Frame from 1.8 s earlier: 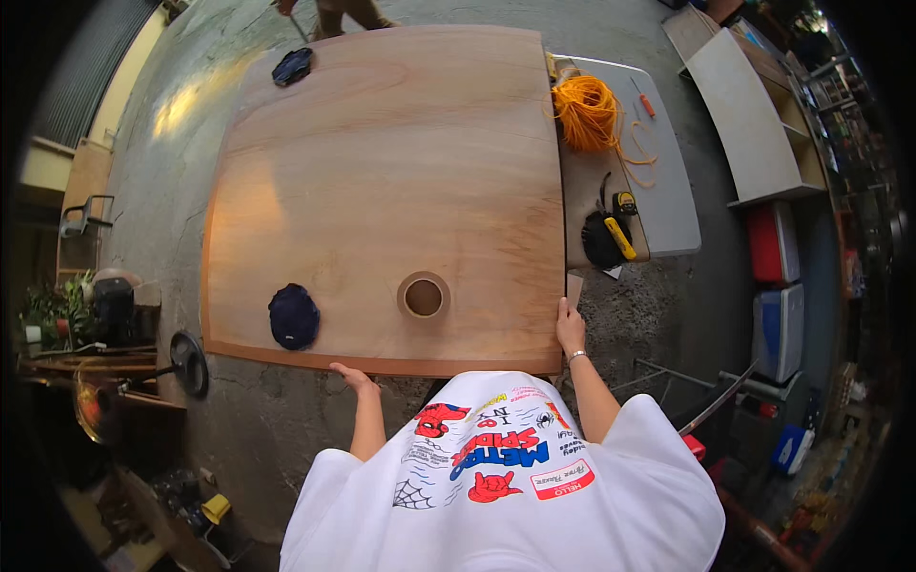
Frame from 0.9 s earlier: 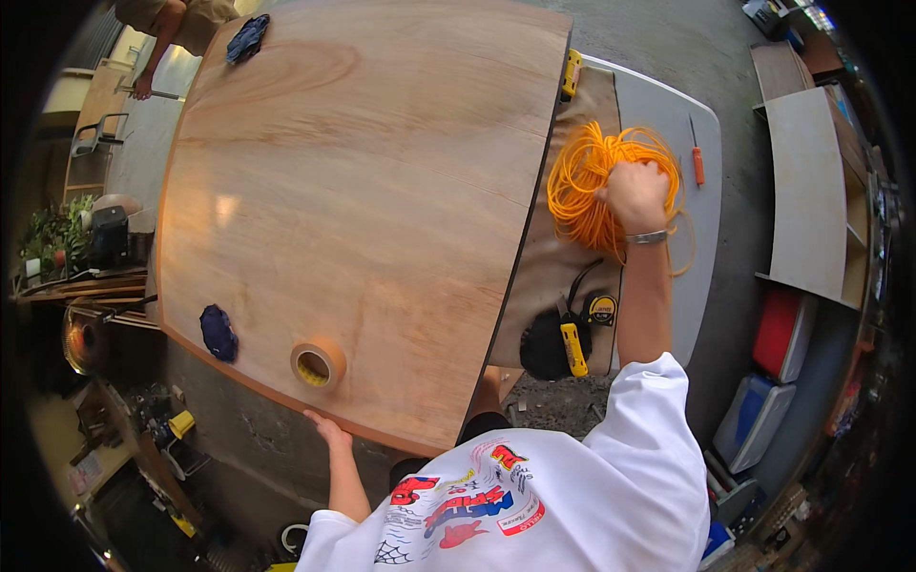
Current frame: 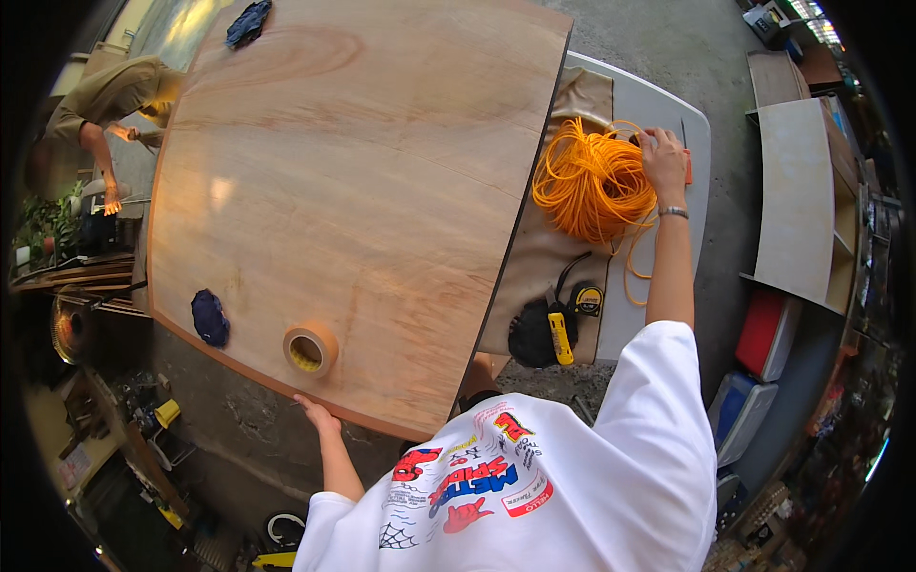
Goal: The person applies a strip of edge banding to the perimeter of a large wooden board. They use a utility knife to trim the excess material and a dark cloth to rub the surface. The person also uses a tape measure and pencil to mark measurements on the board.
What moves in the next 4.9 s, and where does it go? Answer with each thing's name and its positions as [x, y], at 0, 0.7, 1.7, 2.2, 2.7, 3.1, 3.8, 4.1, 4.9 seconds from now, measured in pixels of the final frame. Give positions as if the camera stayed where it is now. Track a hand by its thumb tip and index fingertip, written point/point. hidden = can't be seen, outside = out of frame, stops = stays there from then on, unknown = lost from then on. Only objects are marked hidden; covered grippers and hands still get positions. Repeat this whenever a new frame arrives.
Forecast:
large plywood board: [351, 207] [352, 207] [352, 203] [364, 182] [341, 140] [302, 197] [303, 186] [290, 184] [290, 184]
roll of brown tape: [309, 349] [309, 349] [309, 349] [309, 349] [309, 349] [309, 349] [309, 349] [206, 212] [290, 341]
left hand: [292, 392]/[305, 391] [300, 391]/[310, 387] [296, 393]/[311, 389] [279, 384]/[296, 383] [188, 270]/[203, 271] [154, 226]/[170, 227] [163, 204]/[160, 186] [188, 240]/[187, 228] [203, 359]/[212, 356]
right hand: [634, 138]/[648, 124] [577, 145]/[587, 126] [568, 100]/[559, 135] [638, 154]/[625, 191] [574, 293]/[556, 281] [410, 399]/[383, 389] [409, 378]/[412, 393] [314, 303]/[328, 298] [248, 399]/[232, 384]

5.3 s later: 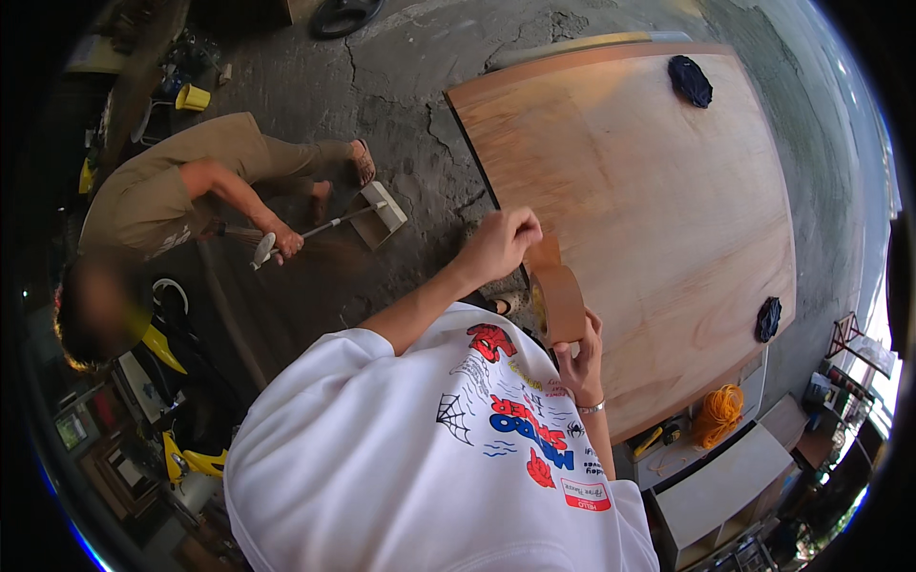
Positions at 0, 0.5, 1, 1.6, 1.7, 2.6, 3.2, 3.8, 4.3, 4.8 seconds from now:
roll of brown tape: [560, 305] [566, 322] [582, 339] [586, 336] [585, 338] [581, 352] [582, 352] [580, 357] [584, 358] [590, 358]
left hand: [539, 232]/[534, 232] [485, 110]/[481, 108] [455, 38]/[450, 38] [458, 88]/[460, 84] [455, 88]/[456, 83] [454, 93]/[442, 91] [458, 103]/[460, 97] [455, 97]/[456, 91] stops
right hand: [550, 340]/[556, 327] [534, 291]/[551, 297] [550, 287]/[567, 306] [551, 288]/[555, 302] [549, 291]/[557, 309] [538, 291]/[549, 312] [543, 295]/[549, 310] [545, 302]/[562, 329] [550, 304]/[565, 328] [554, 301]/[569, 327]

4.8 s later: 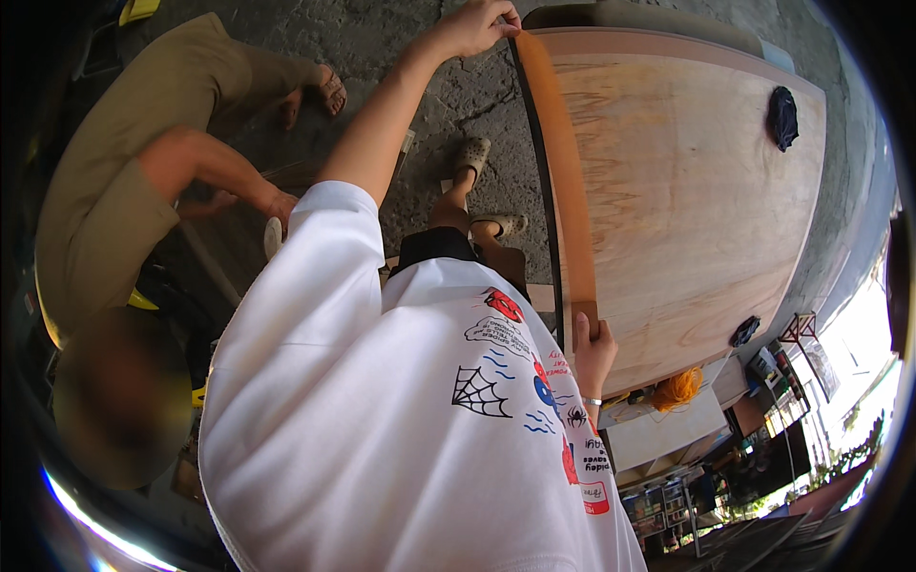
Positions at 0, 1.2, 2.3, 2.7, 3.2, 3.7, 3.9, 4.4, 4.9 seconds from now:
roll of brown tape: [582, 320] [583, 322] [576, 321] [578, 318] [578, 331] [574, 332] [571, 337] [582, 363] [579, 393]
left hand: [516, 29]/[513, 29] [516, 39]/[523, 32] [523, 66]/[522, 45] [536, 100]/[527, 73] [533, 106]/[538, 103] [542, 143]/[540, 125] [541, 132]/[539, 119] [534, 127]/[542, 114] [531, 104]/[547, 113]
right hand: [581, 313]/[588, 335] [581, 327]/[587, 341] [573, 325]/[582, 344] [577, 312]/[582, 336] [574, 331]/[578, 344] [573, 325]/[575, 347] [566, 347]/[571, 356] [576, 363]/[586, 375] [577, 383]/[585, 393]

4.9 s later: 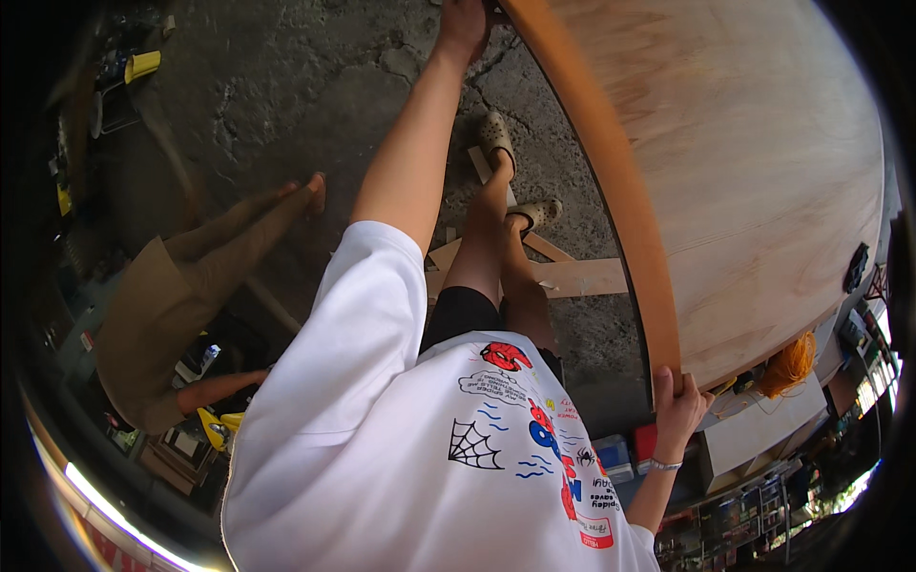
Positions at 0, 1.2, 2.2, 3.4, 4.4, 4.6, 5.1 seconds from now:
roll of brown tape: [668, 383] [711, 462] [676, 413] [688, 413] [685, 416] [677, 421] [668, 425]
right hand: [663, 367]/[677, 382] [700, 455]/[708, 471] [664, 418]/[680, 418] [680, 409]/[690, 418] [674, 415]/[685, 421] [665, 426]/[677, 426] [665, 423]/[671, 434]

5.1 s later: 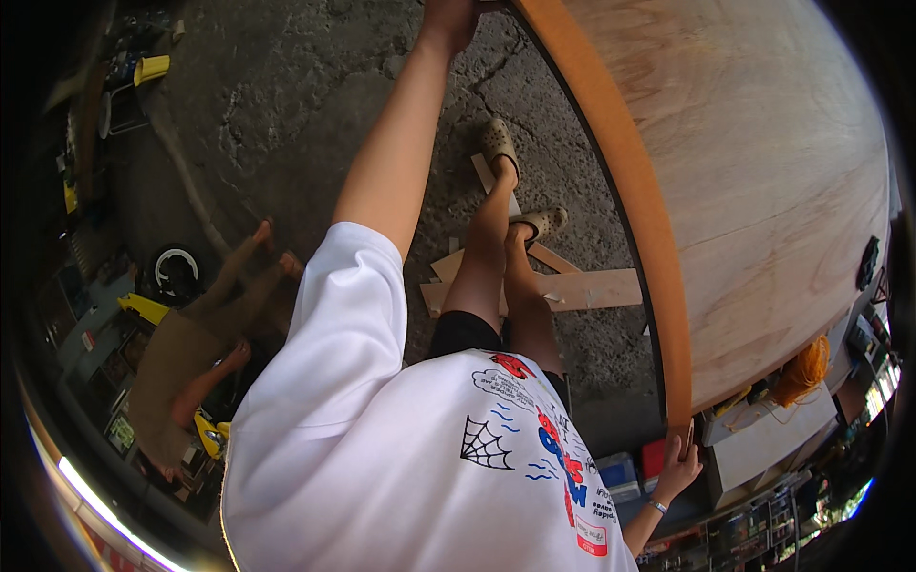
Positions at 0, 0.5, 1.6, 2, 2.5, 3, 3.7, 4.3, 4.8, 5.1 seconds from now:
roll of brown tape: [680, 440] [680, 437] [678, 437] [680, 442] [678, 435] [677, 433] [676, 431] [670, 425] stops
left hand: outside outside outside outside outside [537, 29]/[527, 1] [509, 16]/[530, 6] [525, 18]/outside [555, 73]/[514, 22] [564, 87]/[533, 33]
right hand: [677, 438]/[683, 450] [675, 431]/[690, 439] [674, 431]/[687, 444] [676, 438]/[686, 449] [675, 430]/[681, 444] [674, 430]/[682, 444] [664, 430]/[678, 435] [664, 421]/[672, 432] stops

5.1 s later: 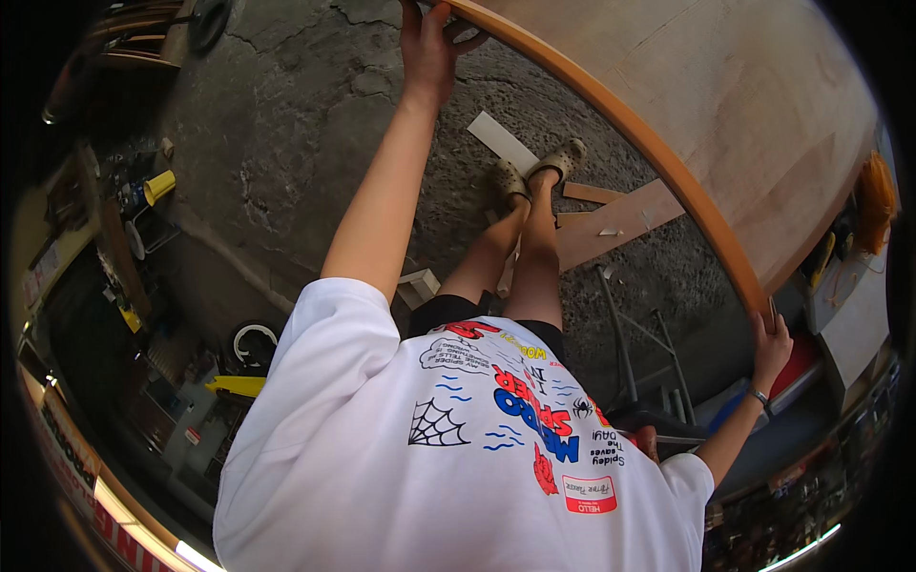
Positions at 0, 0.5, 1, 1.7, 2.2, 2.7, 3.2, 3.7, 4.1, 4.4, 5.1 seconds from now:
yellow utility knife: [822, 260] [822, 260] [822, 260] [822, 260] [822, 260] [822, 260] [822, 260] [822, 260] [822, 237] [828, 301] [720, 318]
left hand: [442, 4]/outside [506, 37]/[477, 7] [537, 60]/[524, 37] [689, 215]/[666, 172] [727, 282]/[720, 256] [731, 300]/[729, 270] [615, 147]/[608, 116] [383, 11]/[401, 6] [397, 46]/[399, 54] [740, 304]/[758, 299] [749, 297]/[752, 294]
right hand: [758, 313]/[772, 320] [753, 311]/[768, 320] [744, 307]/[763, 323] [744, 307]/[762, 324] [745, 308]/[763, 317] [746, 310]/[764, 311] [748, 310]/[767, 310] [816, 283]/[818, 289] [822, 242]/[831, 244] [837, 311]/[837, 305] [724, 322]/[739, 317]

